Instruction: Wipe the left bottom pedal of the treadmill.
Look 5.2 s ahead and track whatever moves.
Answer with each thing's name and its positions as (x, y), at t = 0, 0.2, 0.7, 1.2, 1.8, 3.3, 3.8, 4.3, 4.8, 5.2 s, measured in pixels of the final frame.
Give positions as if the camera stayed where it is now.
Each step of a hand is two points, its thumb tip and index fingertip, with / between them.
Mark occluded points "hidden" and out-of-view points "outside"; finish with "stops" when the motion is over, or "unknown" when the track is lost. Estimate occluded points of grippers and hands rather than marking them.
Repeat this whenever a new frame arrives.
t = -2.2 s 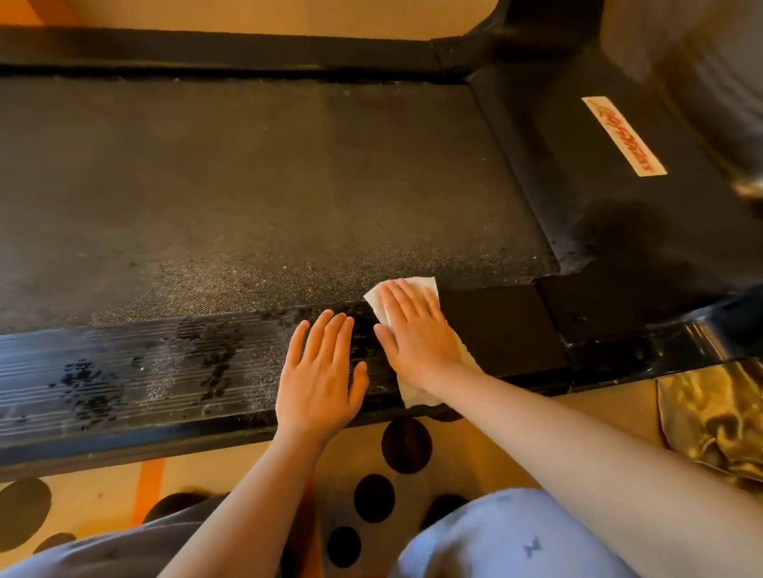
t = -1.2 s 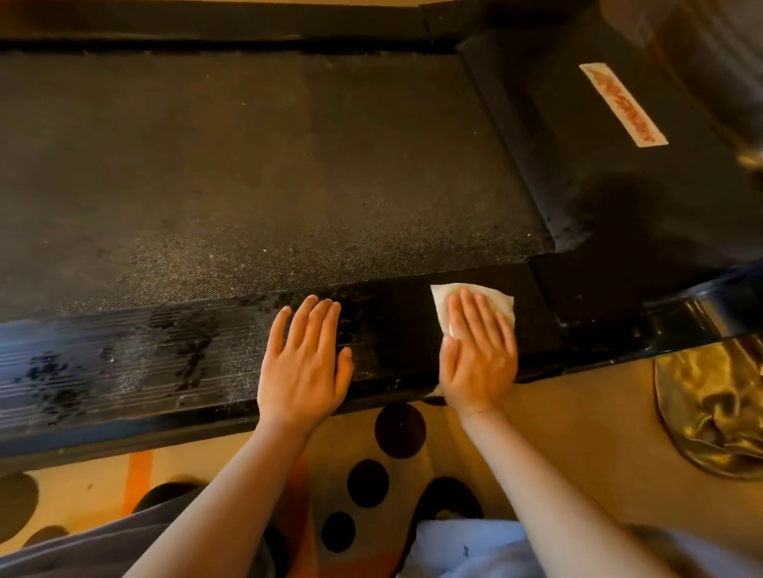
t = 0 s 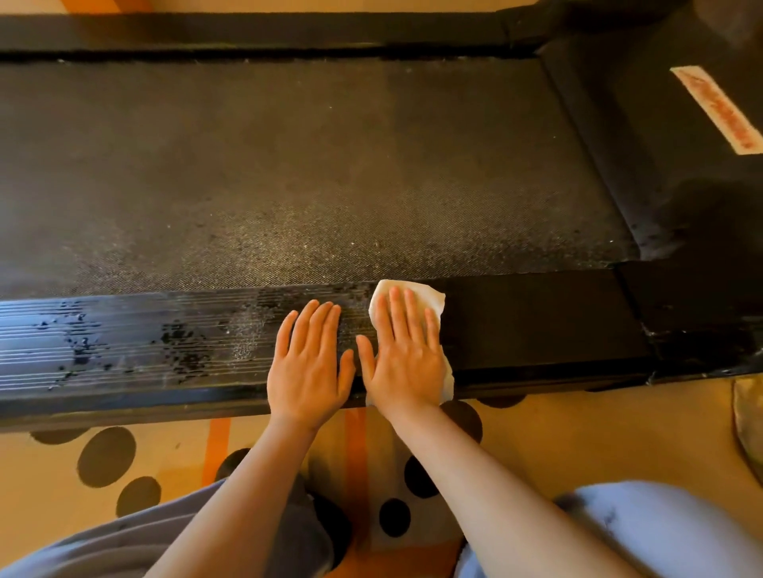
white cleaning wipe: (409, 337) (419, 343) (429, 343) (497, 318) (446, 338) (465, 337) (327, 353) (307, 355) (305, 351) (369, 343)
left hand: (346, 343)/(328, 312) (346, 345)/(327, 312) (347, 346)/(328, 312) (346, 347)/(329, 309) (343, 345)/(327, 310) (498, 347)/(476, 305) (341, 349)/(322, 314) (339, 339)/(312, 305) (334, 341)/(324, 298) (399, 337)/(393, 294)
right hand: (364, 329)/(385, 299) (386, 326)/(396, 290) (393, 330)/(406, 296) (461, 287)/(472, 251) (412, 337)/(414, 294) (522, 309)/(514, 295) (465, 305)/(466, 294) stops

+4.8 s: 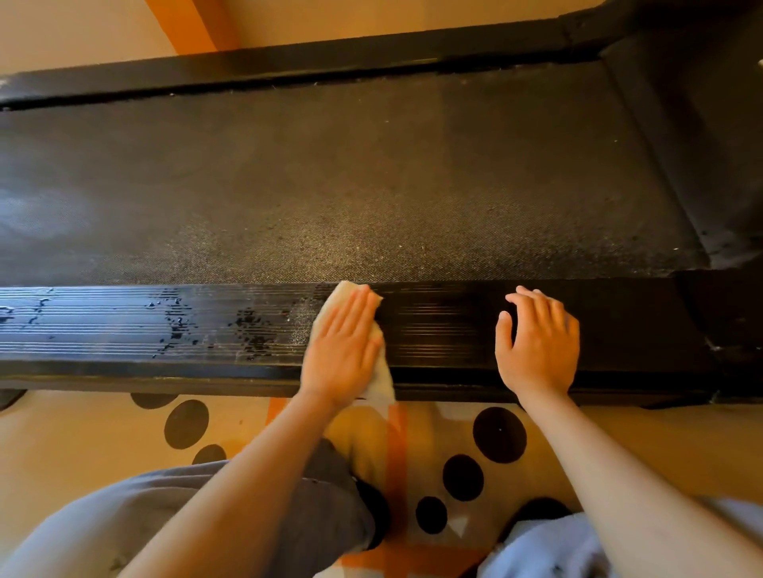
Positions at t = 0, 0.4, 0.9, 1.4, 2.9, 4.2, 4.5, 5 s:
white cleaning wipe: (353, 341) (411, 338) (429, 331) (416, 338) (267, 344) (292, 340) (313, 324) (305, 337)
left hand: (379, 333)/(372, 295) (439, 334)/(435, 294) (456, 309)/(450, 272) (448, 325)/(432, 284) (287, 337)/(285, 308) (321, 325)/(318, 287) (340, 302)/(342, 269) (333, 326)/(323, 288)
right hand: (506, 310)/(512, 299) (506, 311)/(511, 300) (505, 312)/(510, 299) (505, 311)/(510, 301) (394, 328)/(403, 308) (392, 335)/(404, 313) stops

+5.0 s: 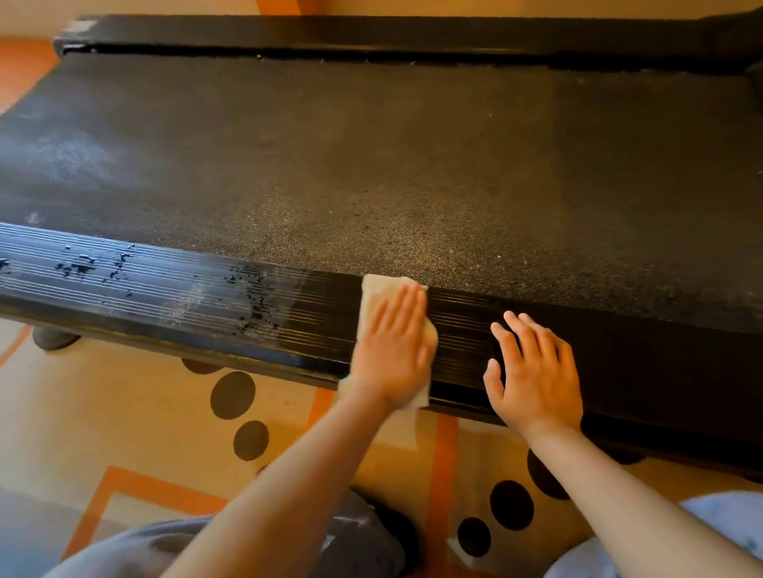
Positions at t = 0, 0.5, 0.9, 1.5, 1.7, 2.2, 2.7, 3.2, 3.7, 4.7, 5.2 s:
white cleaning wipe: (393, 341) (354, 334) (292, 318) (217, 311) (224, 319) (250, 315) (286, 311) (284, 320) (249, 321) (237, 315) (129, 301)
left hand: (428, 334)/(417, 290) (382, 348)/(385, 311) (317, 337)/(326, 303) (241, 319)/(254, 289) (252, 313)/(253, 277) (277, 320)/(286, 282) (313, 302)/(327, 268) (316, 310)/(322, 270) (269, 332)/(281, 302) (268, 304)/(265, 264) (147, 285)/(152, 254)
right hand: (494, 356)/(501, 329) (456, 327)/(463, 314) (380, 328)/(389, 313) (372, 326)/(390, 310) (372, 326)/(391, 311) (371, 328)/(392, 312) (372, 329)/(390, 312) (371, 328)/(389, 312) (371, 327)/(391, 312) (373, 325)/(389, 311) (290, 307)/(309, 289)

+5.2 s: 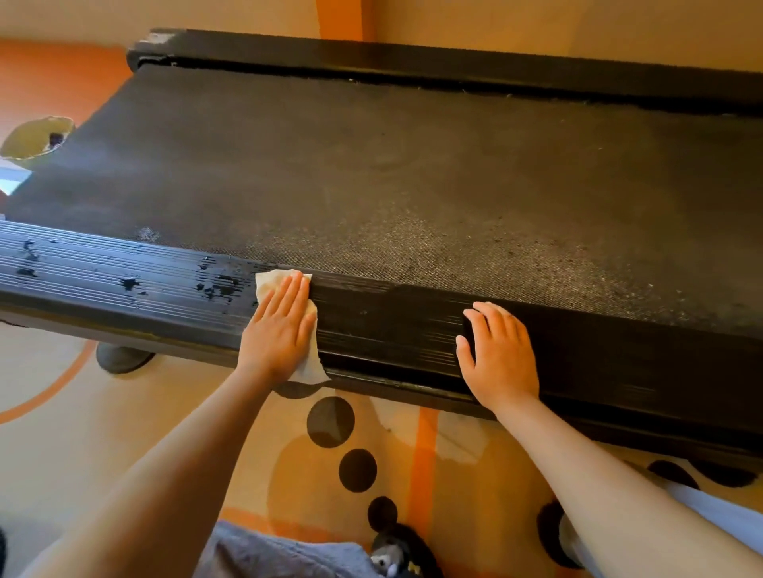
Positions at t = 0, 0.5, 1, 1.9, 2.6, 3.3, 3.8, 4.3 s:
white cleaning wipe: (288, 327) (382, 331) (384, 327) (395, 336) (306, 322) (308, 318) (227, 316) (230, 312)
left hand: (314, 311)/(304, 277) (411, 312)/(406, 275) (421, 316)/(415, 279) (427, 320)/(418, 283) (331, 304)/(315, 271) (337, 297)/(325, 265) (245, 306)/(242, 284) (258, 306)/(251, 276)
right hand: (462, 334)/(470, 315) (462, 340)/(473, 318) (462, 337)/(471, 317) (464, 340)/(473, 317) (462, 339)/(472, 319) (460, 336)/(470, 319) (373, 324)/(380, 303) (362, 326)/(379, 304)

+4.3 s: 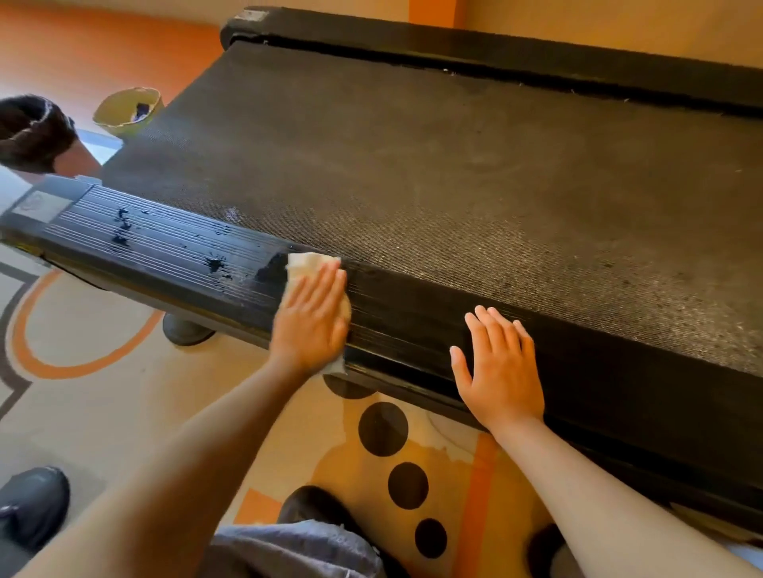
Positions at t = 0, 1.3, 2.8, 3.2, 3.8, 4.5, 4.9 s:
white cleaning wipe: (315, 309) (266, 263) (184, 256) (244, 280) (195, 265) (210, 266) (226, 260)
left hand: (345, 307)/(338, 272) (294, 269)/(299, 232) (200, 248)/(201, 220) (259, 291)/(271, 268) (211, 268)/(215, 247) (222, 269)/(234, 240) (251, 249)/(256, 218)
right hand: (456, 345)/(472, 321) (343, 278)/(353, 262) (296, 287)/(325, 269) (299, 288)/(325, 268) (302, 283)/(322, 268) (289, 285)/(312, 266) (295, 289)/(316, 267)

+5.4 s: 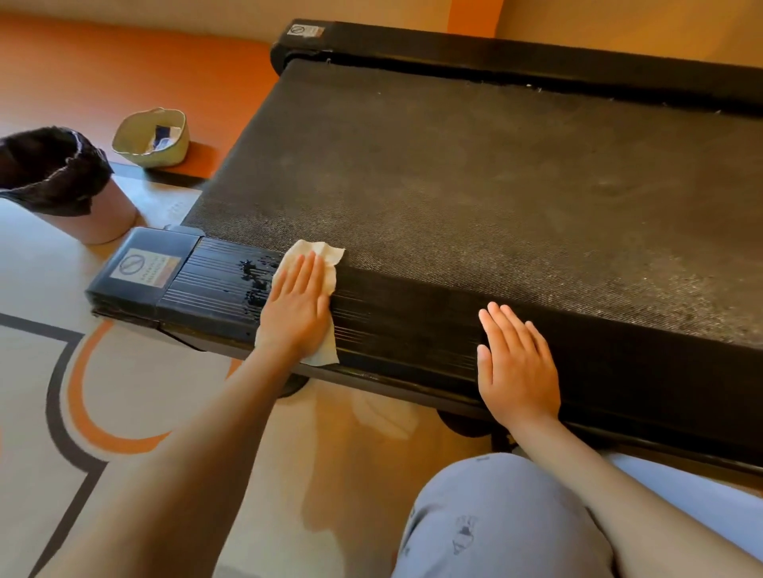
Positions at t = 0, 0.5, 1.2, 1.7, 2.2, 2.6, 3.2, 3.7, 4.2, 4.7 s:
white cleaning wipe: (302, 300) (360, 319) (236, 291) (301, 294) (315, 306) (293, 293) (296, 301) (225, 275) (209, 311) (199, 311)
left hand: (324, 286)/(316, 252) (386, 315)/(377, 278) (255, 281)/(236, 251) (320, 279)/(316, 245) (342, 303)/(331, 266) (311, 275)/(309, 243) (320, 288)/(301, 255) (244, 255)/(230, 227) (222, 303)/(196, 286) (202, 302)/(152, 309)
right hand: (483, 344)/(488, 313) (446, 332)/(453, 311) (396, 316)/(409, 290) (406, 317)/(410, 291) stops

